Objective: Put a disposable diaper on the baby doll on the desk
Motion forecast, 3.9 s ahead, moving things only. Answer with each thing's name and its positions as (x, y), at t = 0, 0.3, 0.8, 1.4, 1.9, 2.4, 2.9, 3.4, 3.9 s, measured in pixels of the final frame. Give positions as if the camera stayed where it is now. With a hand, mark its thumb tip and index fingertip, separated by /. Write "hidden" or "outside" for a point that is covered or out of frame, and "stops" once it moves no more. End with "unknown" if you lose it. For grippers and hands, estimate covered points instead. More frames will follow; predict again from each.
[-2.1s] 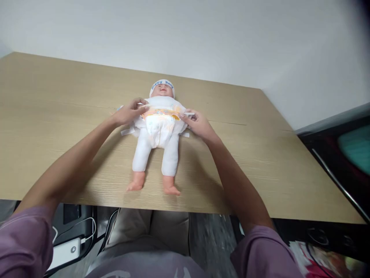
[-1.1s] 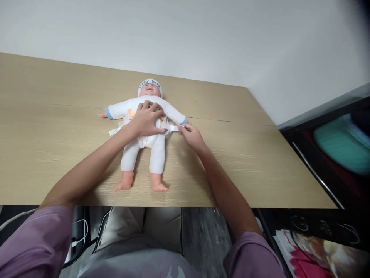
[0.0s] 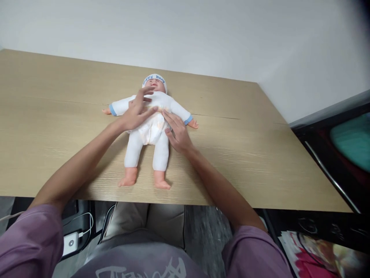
left hand: (158, 111)/(156, 92) (128, 118)/(128, 114) (124, 129)/(115, 130) (139, 102)/(135, 110) (143, 101)/(140, 102) (129, 98)/(134, 102) (144, 150)/(141, 153) (147, 143)/(139, 144) (145, 143)/(142, 143)
right hand: (165, 129)/(159, 112) (164, 124)/(161, 108) (137, 107)/(138, 99) (142, 107)/(139, 101) (142, 106)/(141, 97) (151, 106)/(145, 96) (154, 156)/(153, 156) (151, 145)/(155, 146) (153, 148)/(155, 147)

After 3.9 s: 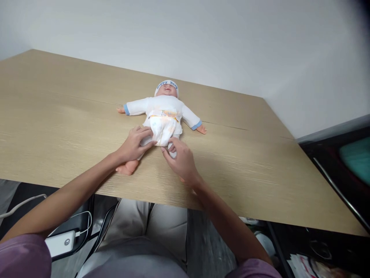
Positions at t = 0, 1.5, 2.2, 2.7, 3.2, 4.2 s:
baby doll in white outfit: (164, 114) (164, 114) (163, 117) (176, 247) (155, 266) (159, 255)
white disposable diaper with orange waistband: (162, 128) (161, 130) (162, 131) outside outside outside
left hand: (157, 143)/(153, 142) (155, 134)/(152, 136) (146, 112)/(141, 103) (126, 264)/(123, 238) outside/(111, 272) (179, 275)/(176, 269)
right hand: (164, 148)/(165, 147) (170, 142)/(172, 142) (183, 116)/(186, 113) (212, 205)/(200, 187) (174, 228)/(165, 213) (179, 230)/(175, 221)

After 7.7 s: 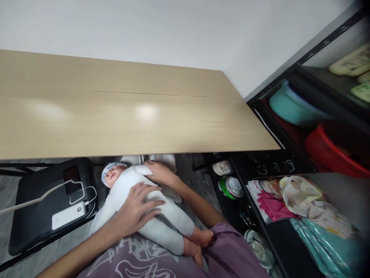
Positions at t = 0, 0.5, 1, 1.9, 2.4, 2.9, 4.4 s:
baby doll in white outfit: (139, 201) (138, 218) (149, 162) (142, 112) (141, 95) (142, 91) (139, 87)
left hand: (155, 210)/(161, 203) (109, 229)/(103, 212) (120, 158)/(115, 143) (122, 104)/(115, 101) (124, 89)/(115, 87) (120, 90)/(112, 83) (165, 175)/(161, 178)
right hand: (147, 174)/(144, 169) (139, 192)/(137, 181) (172, 147)/(171, 139) (161, 105)/(164, 103) (158, 91)/(162, 88) (163, 91)/(167, 86) (165, 177)/(168, 177)

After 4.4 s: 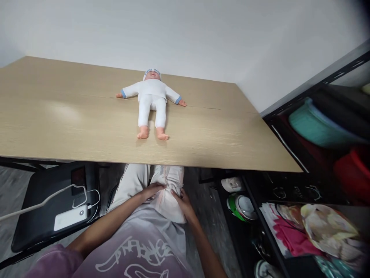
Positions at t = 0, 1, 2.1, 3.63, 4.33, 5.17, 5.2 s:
baby doll in white outfit: (153, 96) (153, 96) (153, 96) (147, 86) (150, 95) (150, 101) (150, 101)
white disposable diaper with orange waistband: (169, 199) (151, 182) (149, 160) hidden (149, 120) stops
left hand: (171, 186)/(167, 189) (151, 187)/(145, 180) (143, 133)/(164, 131) (165, 90)/(167, 84) (140, 124)/(148, 118) (142, 132)/(144, 125) (142, 132)/(144, 125)
right hand: (171, 189)/(174, 189) (163, 180)/(172, 166) (141, 157)/(144, 142) unknown

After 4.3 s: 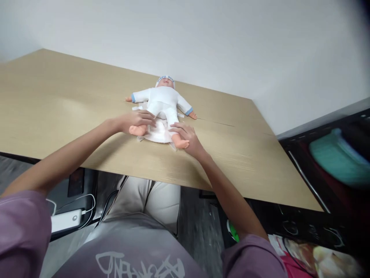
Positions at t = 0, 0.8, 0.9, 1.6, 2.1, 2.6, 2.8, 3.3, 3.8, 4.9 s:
white disposable diaper with orange waistband: (158, 130) (159, 130) (159, 130) (163, 106) (161, 120) (159, 125) (159, 125) (158, 124) (160, 123) (156, 124)
left hand: (148, 135)/(158, 129) (149, 142)/(152, 134) (149, 141)/(152, 134) (163, 88)/(160, 93) (154, 100)/(152, 103) (178, 121)/(177, 114) (177, 123)/(177, 114) (173, 125)/(177, 112) (174, 122)/(178, 107) (137, 116)/(132, 120)
right hand: (177, 137)/(169, 131) (168, 144)/(167, 135) (168, 143)/(167, 135) (174, 95)/(173, 101) (178, 110)/(179, 112) (180, 126)/(185, 127) (179, 126)/(185, 130) (173, 111)/(176, 117) (170, 124)/(168, 111) (147, 113)/(148, 103)

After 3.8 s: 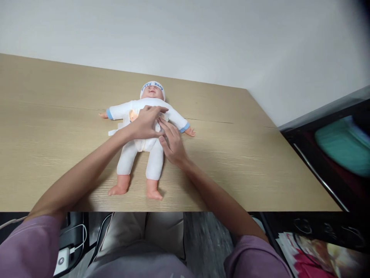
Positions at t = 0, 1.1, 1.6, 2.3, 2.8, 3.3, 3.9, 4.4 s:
left hand: (164, 133)/(168, 112) (120, 128)/(114, 134) (138, 106)/(137, 114) (128, 112)/(126, 113) (141, 151)/(134, 147) (143, 146)/(137, 146) (141, 146)/(130, 137) (143, 143)/(139, 144)
right hand: (160, 137)/(156, 121) (131, 125)/(130, 112) (135, 116)/(133, 104) (150, 117)/(138, 113) (153, 154)/(153, 152) (149, 150)/(148, 148) (152, 147)/(160, 142) (150, 146)/(154, 150)

